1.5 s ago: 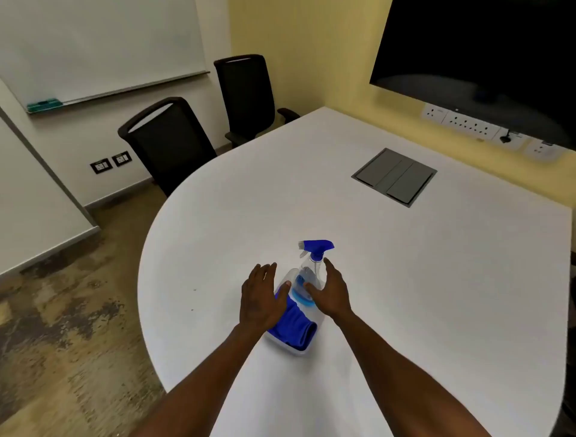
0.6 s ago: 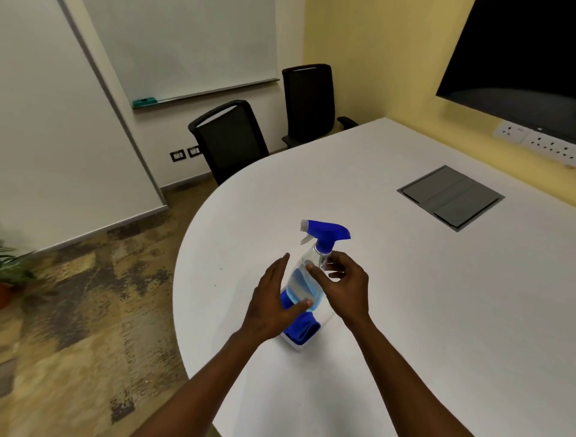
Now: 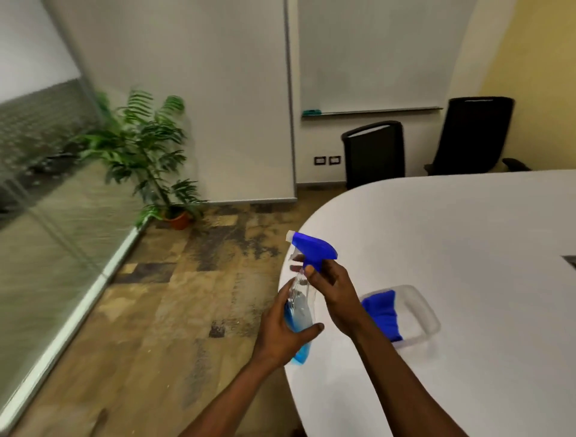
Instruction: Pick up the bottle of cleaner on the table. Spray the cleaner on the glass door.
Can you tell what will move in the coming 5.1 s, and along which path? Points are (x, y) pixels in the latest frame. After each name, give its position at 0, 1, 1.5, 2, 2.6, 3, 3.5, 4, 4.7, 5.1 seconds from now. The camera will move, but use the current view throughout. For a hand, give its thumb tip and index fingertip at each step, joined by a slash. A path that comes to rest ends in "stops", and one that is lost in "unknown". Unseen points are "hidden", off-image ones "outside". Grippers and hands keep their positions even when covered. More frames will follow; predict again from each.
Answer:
clear spray bottle with blue trigger head: (301, 299) outside outside hidden hidden hidden hidden hidden hidden hidden
left hand: (323, 323)/(295, 282) outside outside unknown
right hand: (303, 265)/(301, 254) outside unknown

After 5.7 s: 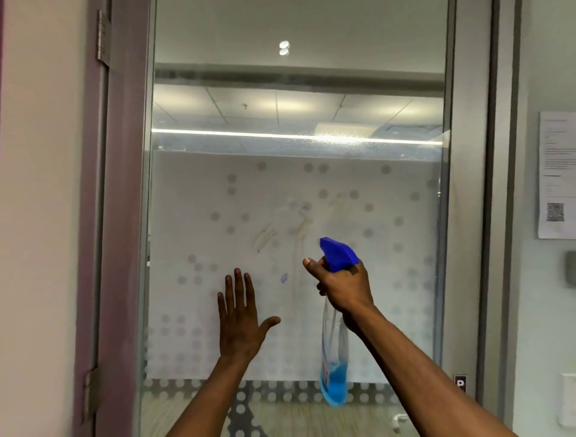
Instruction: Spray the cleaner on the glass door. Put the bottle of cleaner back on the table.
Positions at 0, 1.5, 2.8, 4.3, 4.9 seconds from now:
clear spray bottle with blue trigger head: (336, 324) outside hidden hidden hidden
left hand: (281, 316)/(244, 276) (326, 387)/(310, 369) unknown
right hand: (307, 260)/(319, 269) (351, 357)/(358, 353) unknown

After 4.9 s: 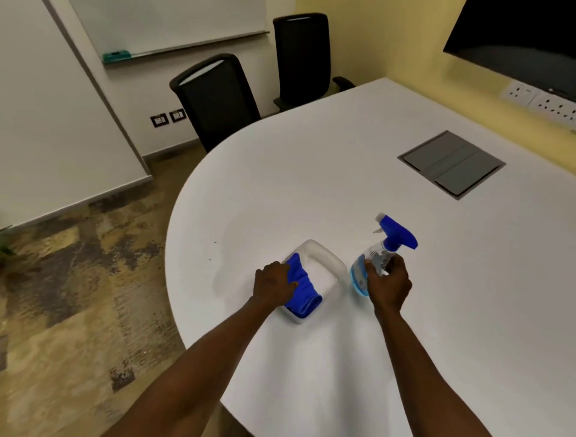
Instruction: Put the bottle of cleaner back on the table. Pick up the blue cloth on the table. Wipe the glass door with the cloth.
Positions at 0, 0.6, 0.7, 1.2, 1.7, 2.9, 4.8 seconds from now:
clear spray bottle with blue trigger head: (375, 261) (366, 265) (367, 267) (365, 268) (365, 268) hidden hidden
blue microfiber cloth: (301, 289) (302, 287) (303, 287) (302, 281) (288, 277) hidden hidden
left hand: (297, 280)/(286, 267) (289, 281)/(284, 271) (290, 282)/(284, 273) (296, 268)/(291, 268) (281, 256)/(284, 255) unknown
right hand: (364, 261)/(381, 255) (355, 266)/(371, 260) (354, 269)/(370, 262) (352, 299)/(362, 304) (285, 277)/(292, 260) unknown

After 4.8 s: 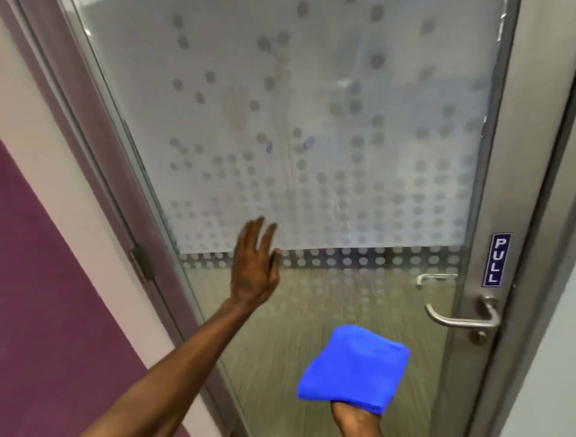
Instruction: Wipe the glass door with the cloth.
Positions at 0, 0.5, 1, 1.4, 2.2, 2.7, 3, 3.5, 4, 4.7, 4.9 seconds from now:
blue microfiber cloth: hidden hidden (291, 263) (327, 242) (363, 182) (278, 161) (386, 107) (294, 124) (220, 137) outside (172, 16)

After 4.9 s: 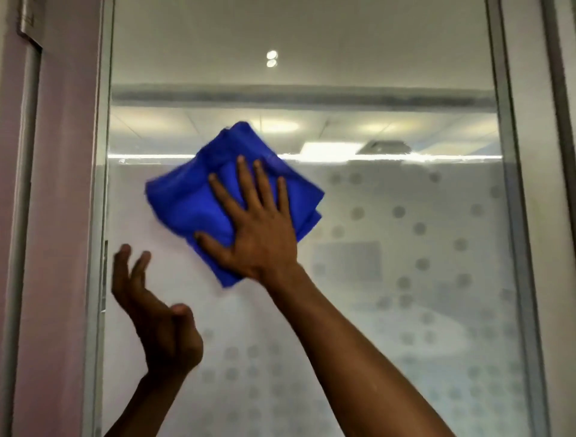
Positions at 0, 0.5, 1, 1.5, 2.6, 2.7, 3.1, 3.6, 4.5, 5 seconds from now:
blue microfiber cloth: (236, 200) (317, 185) outside outside (260, 299) (343, 259) (191, 339) outside outside hidden
left hand: (176, 291)/(147, 250) (187, 252)/(162, 218) (228, 362)/(199, 317) (241, 407)/(220, 357) (217, 425)/(168, 366) (234, 432)/(181, 365) outside/(116, 391) outside outside unknown
right hand: (202, 233)/(221, 177) (263, 199)/(300, 163) outside outside (249, 329)/(242, 288) (314, 274)/(328, 237) (172, 380)/(166, 331) outside outside unknown

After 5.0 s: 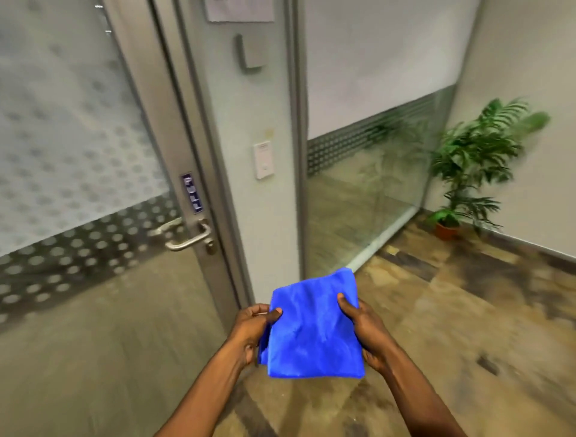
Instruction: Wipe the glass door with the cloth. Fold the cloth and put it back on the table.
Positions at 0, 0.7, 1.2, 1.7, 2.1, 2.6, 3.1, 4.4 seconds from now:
blue microfiber cloth: (314, 326) (477, 315) outside outside outside outside outside outside
left hand: (283, 317)/(279, 320) (439, 282)/(445, 280) (541, 265)/(548, 268) outside outside outside outside outside
right hand: (337, 297)/(326, 300) (521, 318)/(514, 314) outside outside outside outside outside outside

